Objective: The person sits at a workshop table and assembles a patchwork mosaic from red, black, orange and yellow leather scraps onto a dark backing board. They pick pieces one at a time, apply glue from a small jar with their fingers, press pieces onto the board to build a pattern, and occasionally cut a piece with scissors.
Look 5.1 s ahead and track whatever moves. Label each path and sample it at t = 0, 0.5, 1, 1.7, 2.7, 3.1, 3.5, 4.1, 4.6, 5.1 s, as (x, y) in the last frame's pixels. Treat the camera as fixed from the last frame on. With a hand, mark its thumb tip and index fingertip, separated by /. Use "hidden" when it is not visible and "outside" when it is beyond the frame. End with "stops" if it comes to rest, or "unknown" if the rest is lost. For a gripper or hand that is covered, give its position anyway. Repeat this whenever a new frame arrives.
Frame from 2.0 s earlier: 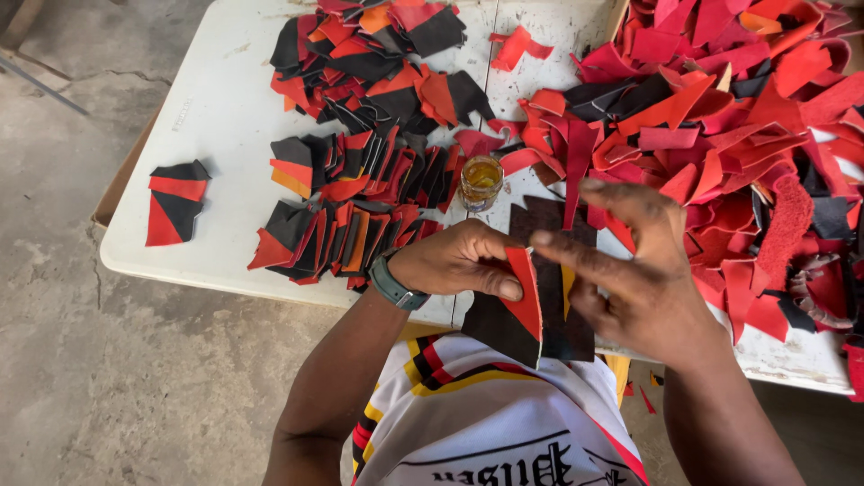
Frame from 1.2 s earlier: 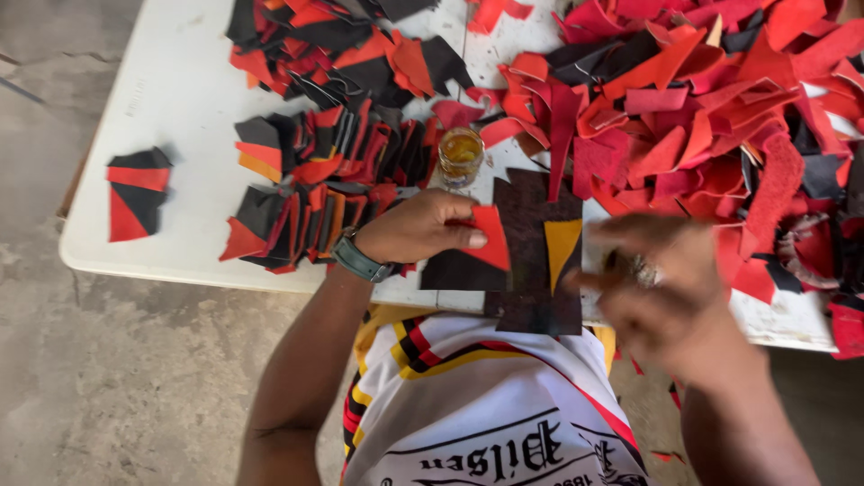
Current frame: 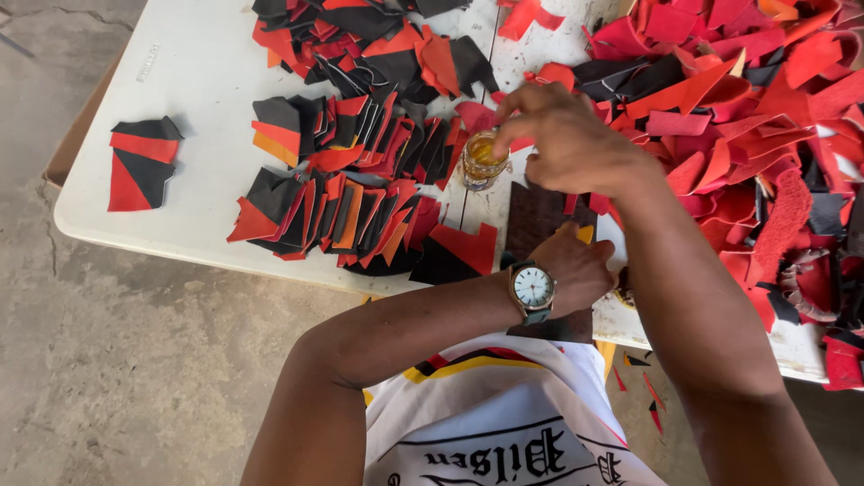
yellow leather triangle: (585, 235) (568, 288) (573, 279) (613, 251) (607, 253) (609, 252) (594, 241) (596, 219) (589, 240) (602, 203)
left hand: (590, 286)/(590, 285) (565, 262)/(574, 264) (541, 271)/(542, 251) (553, 243)/(577, 203) (554, 241)/(577, 206) (559, 240)/(579, 208) (554, 229)/(571, 198) (550, 210)/(567, 176) (553, 229)/(571, 196) (558, 226)/(572, 163)
right hand: (540, 165)/(501, 151) (669, 148)/(674, 89) (702, 255)/(728, 212) (639, 296)/(639, 225) (622, 292)/(619, 241) (623, 277)/(639, 203) (603, 293)/(603, 224) (589, 298)/(579, 254) (611, 267)/(605, 220) (587, 292)/(591, 215)

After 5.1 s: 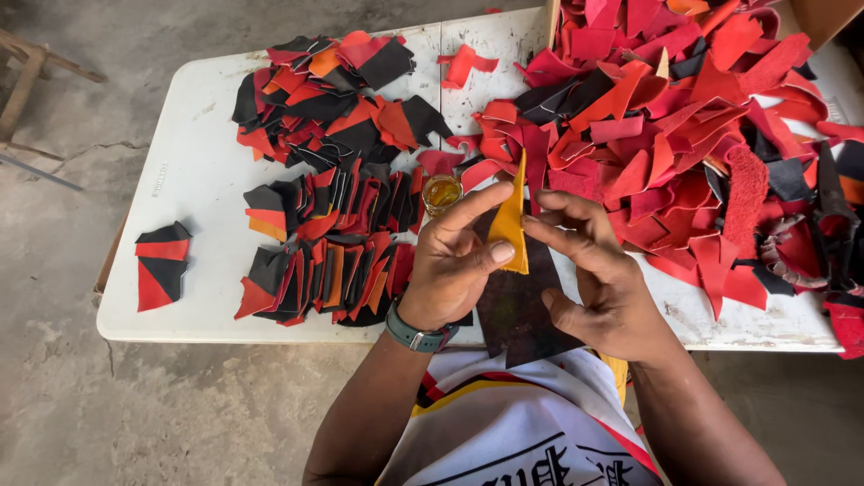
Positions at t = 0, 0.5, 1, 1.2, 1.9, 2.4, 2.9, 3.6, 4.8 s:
yellow leather triangle: (512, 227) (492, 209) (496, 219) (500, 219) (527, 294) stops
small glass glue jar: (443, 196) (443, 196) (443, 196) (443, 196) (443, 196) (473, 217) (520, 278) (564, 256) (473, 76)
glue-crusted yellow jar lid: (629, 285) (629, 285) (629, 285) (629, 285) (613, 286) (619, 238) (568, 259) (597, 228) (472, 49)
left hand: (502, 250)/(503, 192) (489, 234)/(482, 182) (491, 245)/(488, 193) (496, 243)/(492, 192) (527, 276)/(533, 248) (483, 252)/(469, 187) (506, 257)/(530, 245) (590, 298)/(568, 237) (464, 120)/(442, 87)
right hand: (551, 304)/(529, 234) (552, 290)/(519, 243) (545, 312)/(521, 286) (550, 323)/(522, 300) (618, 301)/(617, 254) (610, 272)/(651, 212) (577, 285)/(583, 228) (612, 251)/(634, 208) (797, 304)/(815, 276)

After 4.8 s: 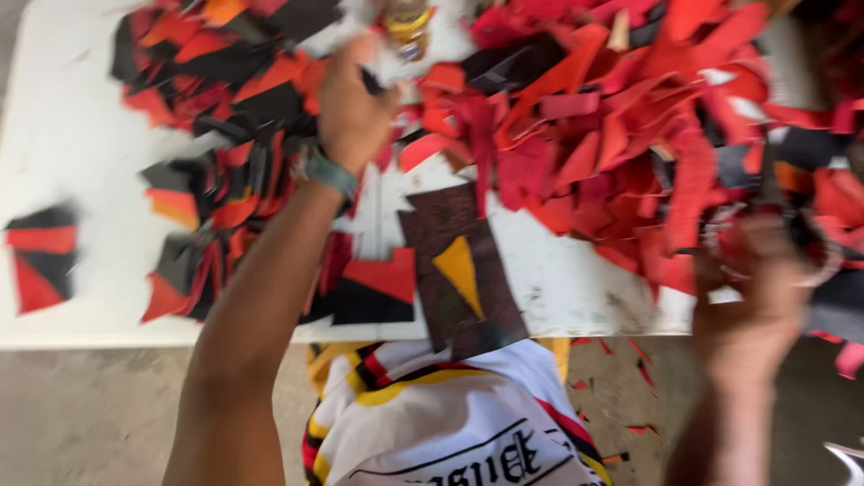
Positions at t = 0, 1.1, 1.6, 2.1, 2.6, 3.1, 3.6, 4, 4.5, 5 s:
red and black leather patch: (377, 286) (377, 286) (377, 286) (377, 286) (377, 286) (377, 286) (377, 286) (377, 286) (379, 290) (394, 290)
yellow leather triangle: (459, 270) (484, 175) (508, 175) (511, 179) (526, 212) (526, 214) (478, 235) (479, 245) (523, 221) (496, 239)
large black scissors with wrapped handles: (769, 216) (753, 244) (530, 276) (528, 273) (538, 276) (536, 271) (609, 254) (610, 284) stops
left hand: (402, 82)/(374, 40) (488, 187)/(492, 145) (516, 183)/(520, 133) (515, 188)/(525, 142) (529, 221)/(538, 176) (529, 222)/(537, 179) (483, 235)/(481, 199) (486, 243)/(481, 210) (394, 279)/(373, 228) (391, 256)/(388, 246)
right hand: (722, 282)/(741, 258) (666, 292)/(684, 266) (495, 285)/(501, 281) (497, 268)/(505, 288) (500, 264)/(507, 271) (500, 256)/(503, 276) (617, 269)/(639, 246) (478, 280)/(490, 244) (530, 231)/(518, 222) (505, 243)/(503, 238)

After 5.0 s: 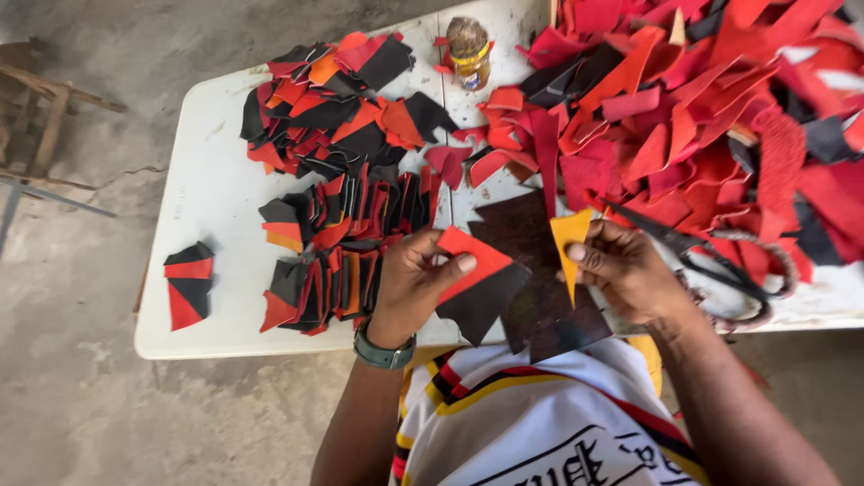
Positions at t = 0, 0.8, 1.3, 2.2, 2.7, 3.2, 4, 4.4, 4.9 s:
red and black leather patch: (478, 282) (524, 282) (509, 277) (510, 276) (510, 278) (511, 277) (508, 276) (529, 284) (538, 296)
yellow leather triangle: (570, 243) (589, 251) (578, 278) (565, 265) (562, 267) (560, 265) (560, 264) (578, 256) (590, 270)
left hand: (469, 262)/(465, 254) (533, 252)/(532, 240) (528, 247)/(530, 233) (502, 321)/(498, 245) (500, 326)/(504, 268) (498, 325)/(503, 270) (529, 295)/(502, 215) (541, 263)/(547, 236) (552, 268)/(559, 236)
right hand: (579, 248)/(576, 244) (603, 243)/(595, 219) (595, 270)/(586, 249) (579, 249)/(581, 239) (573, 251)/(577, 239) (572, 247)/(577, 238) (577, 250)/(580, 238) (583, 249)/(575, 225) (592, 260)/(585, 245)

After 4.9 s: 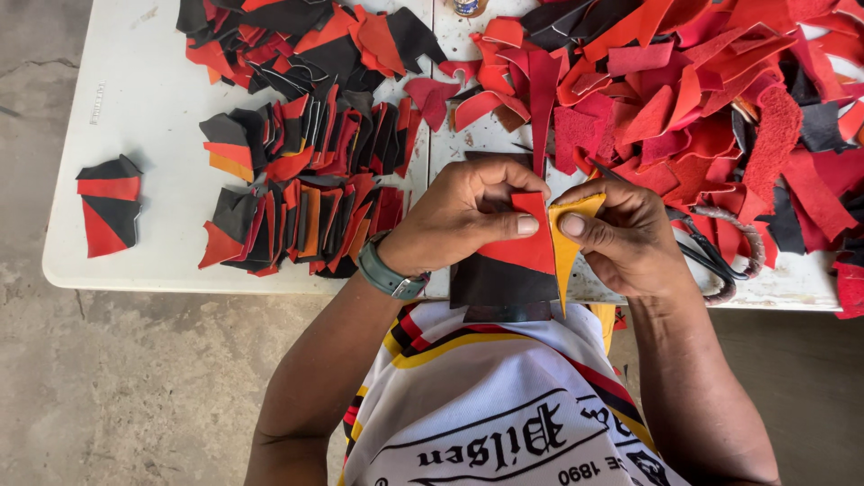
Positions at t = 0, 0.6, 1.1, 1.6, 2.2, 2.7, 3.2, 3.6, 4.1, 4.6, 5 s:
red and black leather patch: (516, 254) (509, 253) (504, 264) (506, 258) (532, 238) (501, 140) (500, 127) (493, 126) (489, 127) (484, 133) (480, 155)
yellow leather triangle: (568, 232) (558, 232) (544, 237) (552, 227) (552, 194) (580, 114) (592, 115) (583, 131) (576, 132) (572, 148) (559, 157)
left hand: (533, 225)/(544, 192) (524, 223)/(538, 191) (515, 244)/(520, 213) (526, 228)/(522, 190) (533, 232)/(538, 209) (479, 165)/(486, 99) (499, 187)/(492, 140) (523, 187)/(514, 149) (523, 184)/(512, 153) (527, 165)/(518, 145) (510, 204)/(507, 178)
right hand: (572, 221)/(567, 205) (552, 223)/(548, 206) (544, 224)/(534, 215) (551, 240)/(552, 227) (560, 195)/(550, 181) (575, 139)/(580, 120) (563, 171)/(562, 153) (564, 179)/(559, 175) (552, 180)/(556, 169) (552, 173)/(548, 157) (545, 197)/(540, 174)

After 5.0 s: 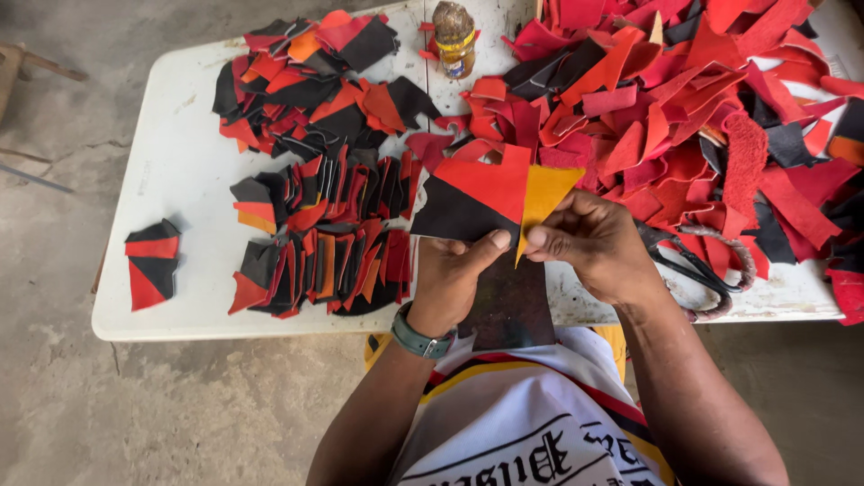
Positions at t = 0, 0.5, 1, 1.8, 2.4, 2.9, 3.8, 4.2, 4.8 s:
red and black leather patch: (474, 198) (480, 201) (470, 258) (474, 251) (480, 246) stops
yellow leather triangle: (545, 194) (547, 204) (516, 252) (516, 246) (520, 235) stops
left hand: (503, 240)/(498, 217) (504, 244)/(497, 220) (449, 318)/(440, 305) (484, 296)/(504, 270) (466, 290)/(436, 199) (473, 289)/(449, 200) (482, 287)/(470, 195) (475, 283)/(463, 198) (475, 283)/(463, 201)
right hand: (536, 231)/(531, 211) (529, 251)/(524, 222) (555, 267)/(560, 234) (528, 282)/(516, 257) (546, 342)/(545, 288) (606, 286)/(634, 238) (670, 259)/(682, 238) (665, 259)/(680, 234) (758, 223)/(778, 230)

